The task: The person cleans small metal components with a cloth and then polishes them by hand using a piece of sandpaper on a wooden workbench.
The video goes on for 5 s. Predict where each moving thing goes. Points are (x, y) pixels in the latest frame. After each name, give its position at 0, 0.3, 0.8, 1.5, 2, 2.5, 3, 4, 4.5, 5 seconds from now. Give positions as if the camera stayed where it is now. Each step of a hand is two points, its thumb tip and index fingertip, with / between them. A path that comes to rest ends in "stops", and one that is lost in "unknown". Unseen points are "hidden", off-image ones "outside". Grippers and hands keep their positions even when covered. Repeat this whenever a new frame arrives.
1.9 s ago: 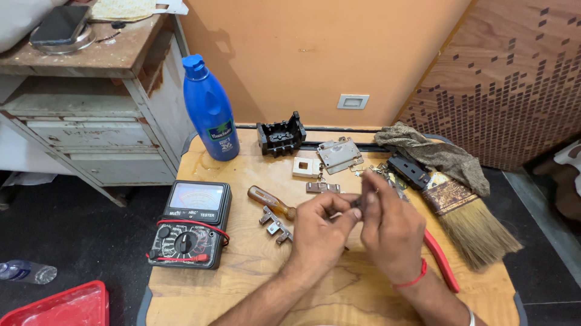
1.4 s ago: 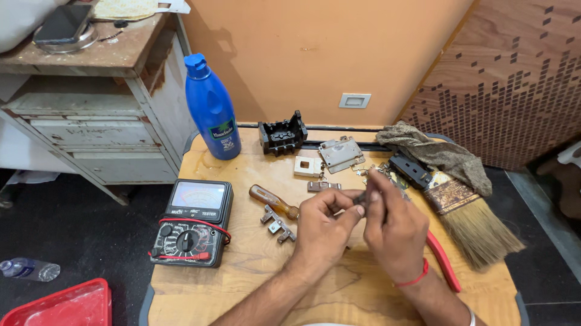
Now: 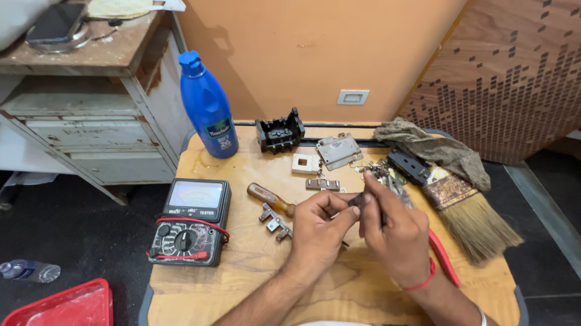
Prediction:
folded maroon sandpaper: (365, 205) (366, 192) (366, 192) (365, 209) (362, 214) (362, 214) (372, 190) (356, 199) (366, 190) (366, 186)
left hand: (356, 208)/(351, 215) (355, 214)/(354, 216) (351, 214)/(351, 214) (351, 204)/(348, 210) (351, 203)/(350, 207) (355, 204)/(353, 208) (357, 211)/(355, 212) (344, 204)/(348, 201) (350, 210)/(355, 204) (355, 213)/(360, 206)
right hand: (367, 195)/(366, 172) (372, 190)/(372, 168) (372, 191)/(372, 171) (371, 198)/(372, 175) (371, 195)/(373, 174) (372, 196)/(374, 173) (375, 193)/(391, 180) (362, 198)/(363, 177) (369, 194)/(371, 175) (371, 191)/(375, 172)

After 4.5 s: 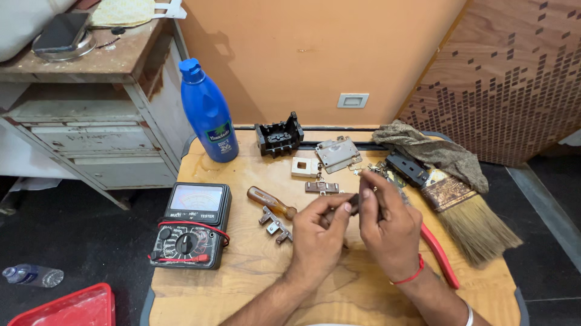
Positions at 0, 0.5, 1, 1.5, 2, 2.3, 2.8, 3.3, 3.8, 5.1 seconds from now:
folded maroon sandpaper: (363, 188) (364, 185) (362, 187) (356, 191) (352, 201) (356, 195) (350, 204) (362, 193) (359, 196) (353, 206)
left hand: (348, 208)/(353, 202) (353, 212)/(358, 204) (350, 211)/(355, 201) (346, 208)/(351, 200) (346, 210)/(350, 203) (349, 207)/(353, 200) (346, 206)/(347, 202) (353, 212)/(356, 207) (357, 214)/(359, 215) (345, 208)/(349, 205)
right hand: (366, 192)/(368, 174) (369, 189)/(372, 171) (367, 190)/(368, 173) (362, 195)/(364, 177) (362, 197)/(363, 179) (365, 195)/(365, 177) (358, 202)/(357, 184) (367, 196)/(366, 178) (365, 203)/(362, 182) (360, 207)/(360, 187)

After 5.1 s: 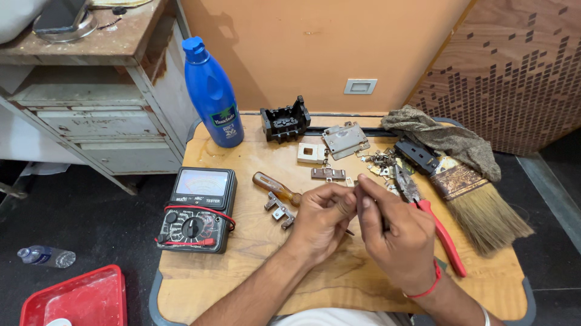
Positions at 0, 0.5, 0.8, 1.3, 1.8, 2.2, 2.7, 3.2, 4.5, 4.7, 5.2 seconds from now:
small square metal frame plate: hidden hidden (358, 199) (358, 201) (360, 200) (358, 197) (359, 199) (363, 202) (372, 176) (390, 179) hidden
folded maroon sandpaper: (360, 196) (360, 193) (359, 196) (362, 197) (359, 201) (389, 194) (362, 196) (365, 191) (380, 227) stops
dirty grey-brown cloth: (444, 138) (444, 138) (444, 138) (444, 138) (444, 138) (444, 138) (444, 138) (444, 138) (485, 134) (410, 184) (436, 198)
left hand: (350, 197)/(355, 195) (354, 206)/(358, 200) (355, 206)/(359, 197) (356, 208)/(361, 200) (359, 208)/(363, 199) (347, 196)/(356, 193) (357, 206)/(362, 198) (361, 211)/(365, 203) (363, 175)/(369, 178) (389, 185)/(392, 184) (411, 204)/(399, 187)
right hand: (367, 197)/(367, 176) (366, 195)/(366, 175) (370, 194)/(367, 176) (371, 195)/(369, 177) (367, 195)/(369, 177) (401, 180)/(396, 164) (371, 192)/(372, 176) (377, 188)/(378, 173) (489, 136)/(495, 128) (418, 193)/(423, 178) (425, 166)/(427, 162)

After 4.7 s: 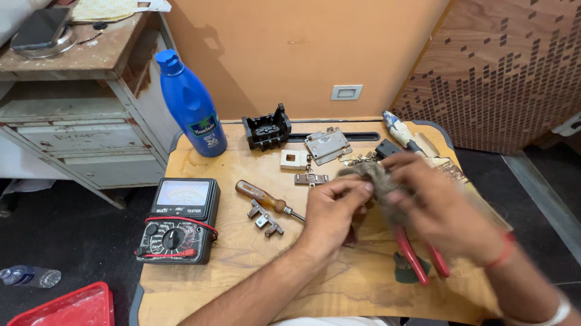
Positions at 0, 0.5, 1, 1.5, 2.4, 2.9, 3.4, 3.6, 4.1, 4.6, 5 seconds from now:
small square metal frame plate: (369, 184) hidden hidden hidden hidden hidden (356, 180) (353, 174) (372, 189) (351, 178) (361, 187)
dirty grey-brown cloth: (386, 188) (411, 202) (396, 220) (374, 219) (372, 222) (375, 228) (380, 216) (378, 214) (379, 231) (373, 225) (373, 236)
left hand: (368, 190)/(372, 189) (388, 208)/(377, 192) (370, 200)/(369, 194) (366, 188)/(357, 185) (360, 191)/(357, 184) (359, 200)/(360, 189) (348, 184)/(347, 177) (346, 180)/(344, 176) (362, 191)/(361, 191) (351, 183)/(354, 188) (363, 196)/(364, 207)
right hand: (396, 197)/(400, 182) (401, 171)/(403, 166) (386, 188)/(385, 172) (384, 186)/(378, 170) (378, 185)/(372, 174) (368, 196)/(366, 186) (389, 171)/(381, 162) (382, 175)/(375, 161) (381, 172)/(383, 187) (369, 188)/(362, 176) (371, 175)/(377, 190)

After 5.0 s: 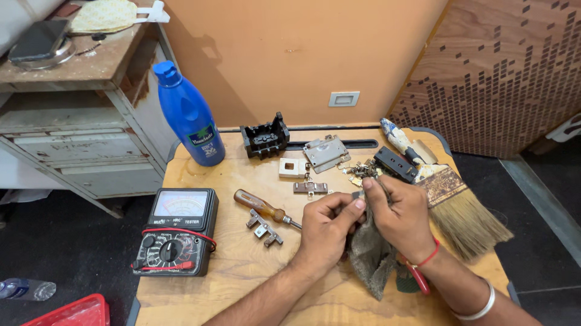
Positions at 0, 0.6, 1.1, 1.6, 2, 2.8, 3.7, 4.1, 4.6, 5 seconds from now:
small square metal frame plate: (359, 196) (344, 190) (363, 208) (340, 181) (326, 174) (357, 193) (316, 228) (305, 219) stops
dirty grey-brown cloth: (372, 245) (406, 207) (381, 234) (544, 141) (413, 149) (407, 150) stops
E-shaped metal core: (263, 228) (263, 228) (263, 228) (263, 228) (263, 228) (263, 228) (263, 228) (259, 243) (263, 233) (287, 238)
left hand: (361, 204)/(362, 215) (340, 192)/(343, 203) (363, 215)/(358, 219) (335, 187)/(334, 199) (324, 178)/(324, 190) (319, 177)/(318, 182) (252, 243)/(264, 226) (261, 248)/(260, 231) (272, 249)/(260, 228) (305, 247)/(287, 228)
right hand: (368, 183)/(375, 198) (467, 151)/(437, 166) (372, 189)/(378, 203) (565, 64)/(561, 67) (393, 123)/(400, 107) (368, 197)/(371, 199) (340, 228)/(335, 222) (327, 228)/(331, 222) (416, 154)/(425, 156) (341, 233)/(357, 235)

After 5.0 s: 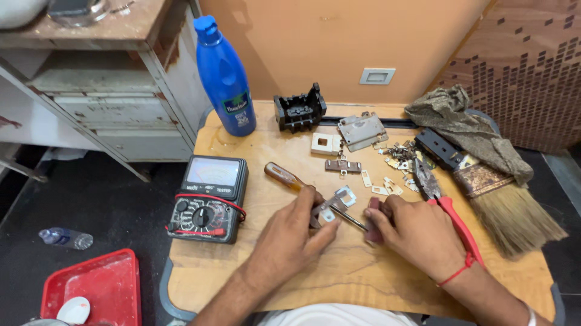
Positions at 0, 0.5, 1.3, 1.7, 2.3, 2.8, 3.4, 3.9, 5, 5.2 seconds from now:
folded maroon sandpaper: (374, 221) (405, 196) (373, 175) (405, 164) (388, 177) (406, 183) (380, 207) (374, 191) (393, 157) (370, 193)
E-shaped metal core: (327, 209) (345, 200) (366, 211) (375, 197) (367, 199) (371, 200) (380, 188) (376, 196) (378, 212) (367, 194)
left hand: (338, 222)/(319, 201) (363, 210)/(345, 196) (376, 224)/(360, 202) (374, 219)/(361, 196) (376, 217)/(367, 188) (374, 206)/(377, 175) (388, 203)/(376, 168) (384, 197)/(382, 172) (379, 211)/(377, 179) (380, 203)/(368, 173)
right hand: (371, 212)/(387, 215) (412, 189)/(407, 170) (379, 180)/(388, 175) (407, 153)/(413, 140) (389, 178)/(373, 176) (407, 179)/(414, 165) (387, 192)/(398, 203) (380, 176)/(395, 193) (385, 166)/(403, 188) (374, 187)/(389, 201)

